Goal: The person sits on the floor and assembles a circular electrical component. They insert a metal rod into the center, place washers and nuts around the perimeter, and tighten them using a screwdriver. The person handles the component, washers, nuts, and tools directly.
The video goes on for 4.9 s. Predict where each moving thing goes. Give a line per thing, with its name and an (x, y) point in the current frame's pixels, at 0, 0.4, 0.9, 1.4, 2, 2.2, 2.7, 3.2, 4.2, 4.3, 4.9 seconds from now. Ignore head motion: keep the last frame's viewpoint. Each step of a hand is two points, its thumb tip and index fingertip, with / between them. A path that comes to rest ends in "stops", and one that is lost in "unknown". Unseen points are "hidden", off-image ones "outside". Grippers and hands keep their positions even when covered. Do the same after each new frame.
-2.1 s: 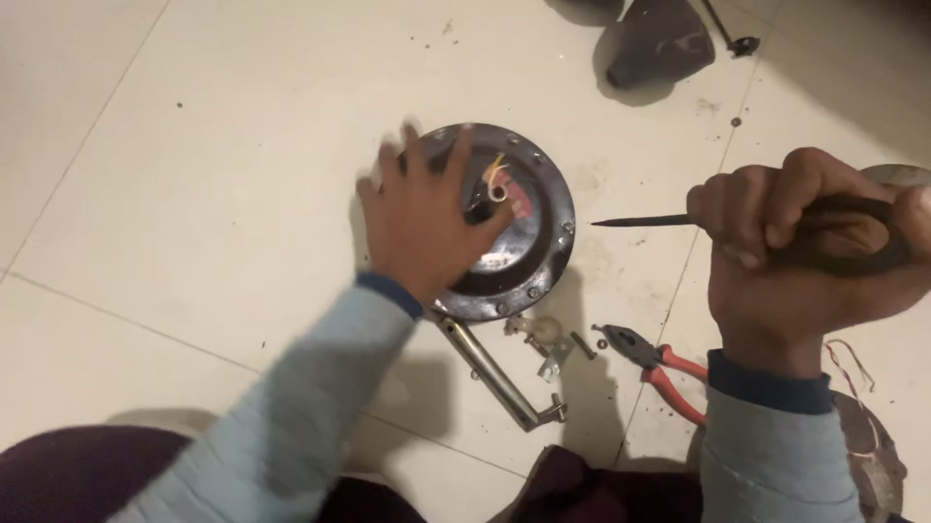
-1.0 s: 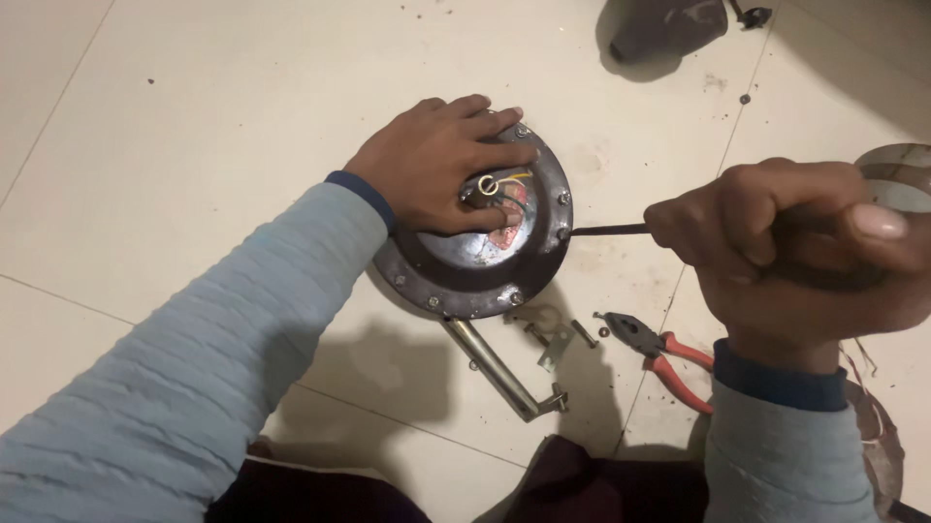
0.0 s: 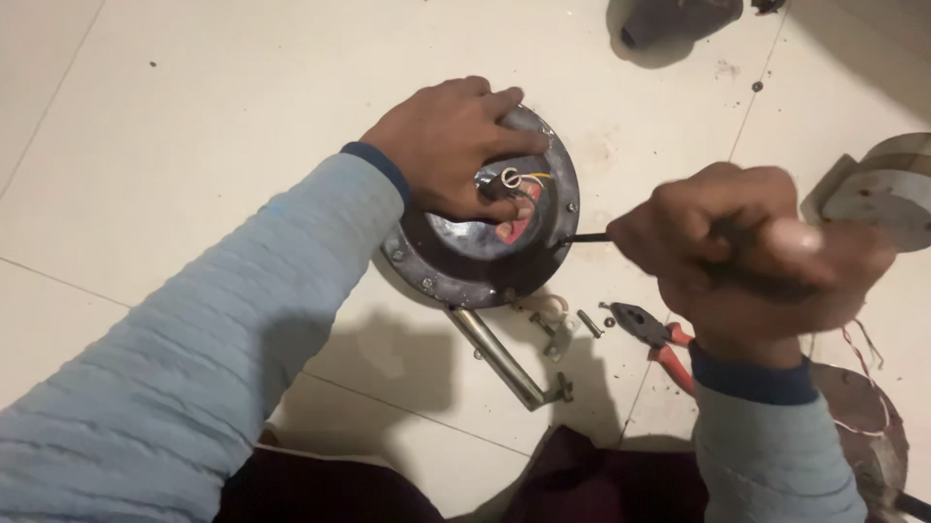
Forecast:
round dark fan motor housing: (479, 202) (486, 202) (481, 204) (481, 204) (481, 206) (483, 206) (484, 207) (478, 206) (497, 208) (500, 207) (470, 173)
loop-handled black screwdriver: (701, 247) (716, 242) (758, 244) (742, 250) (715, 249) (707, 259) (730, 265) (706, 258) (637, 275) (652, 263) (716, 236)
left hand: (517, 210)/(539, 145) (523, 211)/(541, 148) (514, 205)/(536, 144) (508, 207)/(536, 146) (512, 211)/(540, 152) (509, 218)/(541, 158) (513, 211)/(538, 153) (499, 210)/(530, 150) (533, 219)/(549, 153) (535, 217)/(551, 152) (495, 150)/(454, 87)
right hand: (803, 211)/(748, 246) (904, 226)/(766, 261) outside/(811, 268) (894, 225)/(799, 268) (837, 206)/(761, 253) (851, 205)/(737, 267) outside/(780, 284) (832, 228)/(766, 267) (764, 298)/(655, 292) (809, 296)/(676, 284) (828, 255)/(806, 238)

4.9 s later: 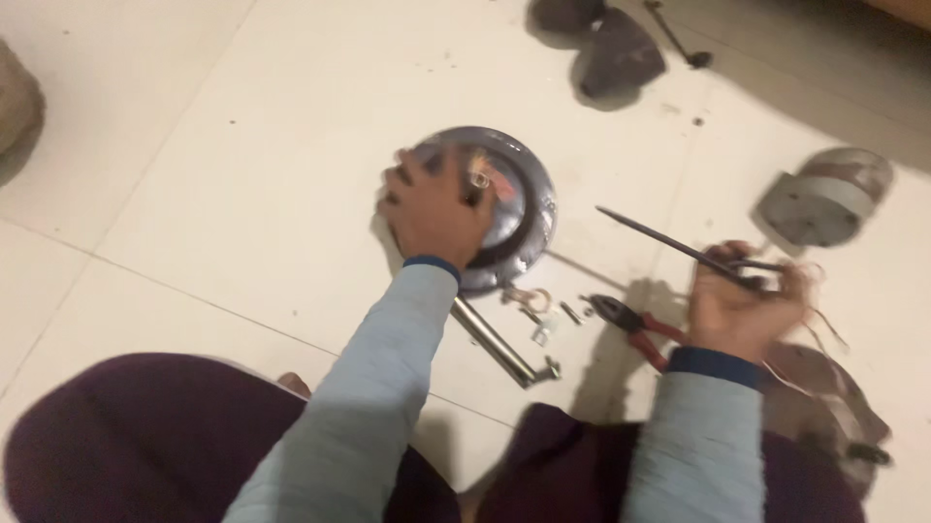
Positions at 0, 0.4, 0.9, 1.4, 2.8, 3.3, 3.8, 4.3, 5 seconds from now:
round dark fan motor housing: (473, 208) (458, 192) (478, 205) (490, 210) (483, 216) stops
loop-handled black screwdriver: (698, 256) (606, 291) (624, 268) (593, 281) (588, 298) (596, 290) (586, 287) (594, 299) (612, 275)
left hand: (492, 187)/(457, 138) (481, 147)/(428, 104) (513, 187)/(497, 133) (518, 198)/(500, 144) (517, 206)/(516, 156) (514, 207)/(505, 154) (505, 206)/(511, 161) (511, 195)/(487, 154) (495, 199)/(510, 159)
right hand: (799, 265)/(778, 252) (644, 243)/(636, 243) (631, 258)/(608, 259) (574, 265)/(571, 269) (582, 276)/(577, 282) (589, 269)/(580, 272) (577, 276)/(577, 274) (581, 277)/(577, 287) (609, 248)/(607, 241)

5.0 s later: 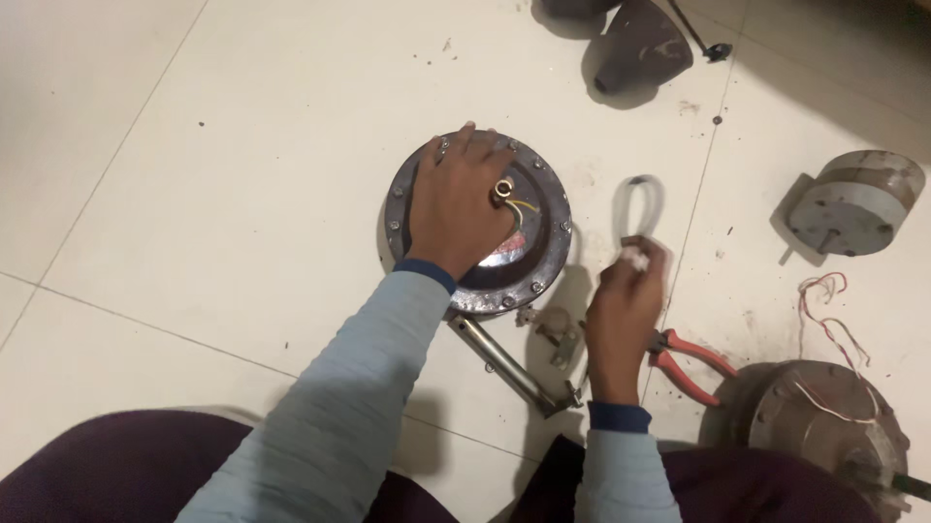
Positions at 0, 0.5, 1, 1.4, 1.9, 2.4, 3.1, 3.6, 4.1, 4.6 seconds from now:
loop-handled black screwdriver: (618, 279) (595, 285) (599, 277) (658, 231) (672, 216) (697, 209) (679, 213) (727, 222) (709, 233) (717, 234)
left hand: (495, 200)/(510, 156) (497, 202)/(511, 157) (503, 208)/(514, 161) (502, 207)/(517, 161) (508, 199)/(516, 161) (505, 196)/(512, 164) (510, 204)/(518, 163) (512, 217)/(516, 178) (502, 216)/(511, 167) (507, 215)/(515, 167)
right hand: (617, 251)/(613, 243) (595, 267)/(603, 250) (586, 273)/(596, 246) (689, 219)/(655, 220) (828, 164)/(705, 209) (840, 158)/(714, 227) (795, 155)/(672, 213) (870, 212)/(753, 241) (826, 186)/(717, 250) (840, 191)/(732, 254)

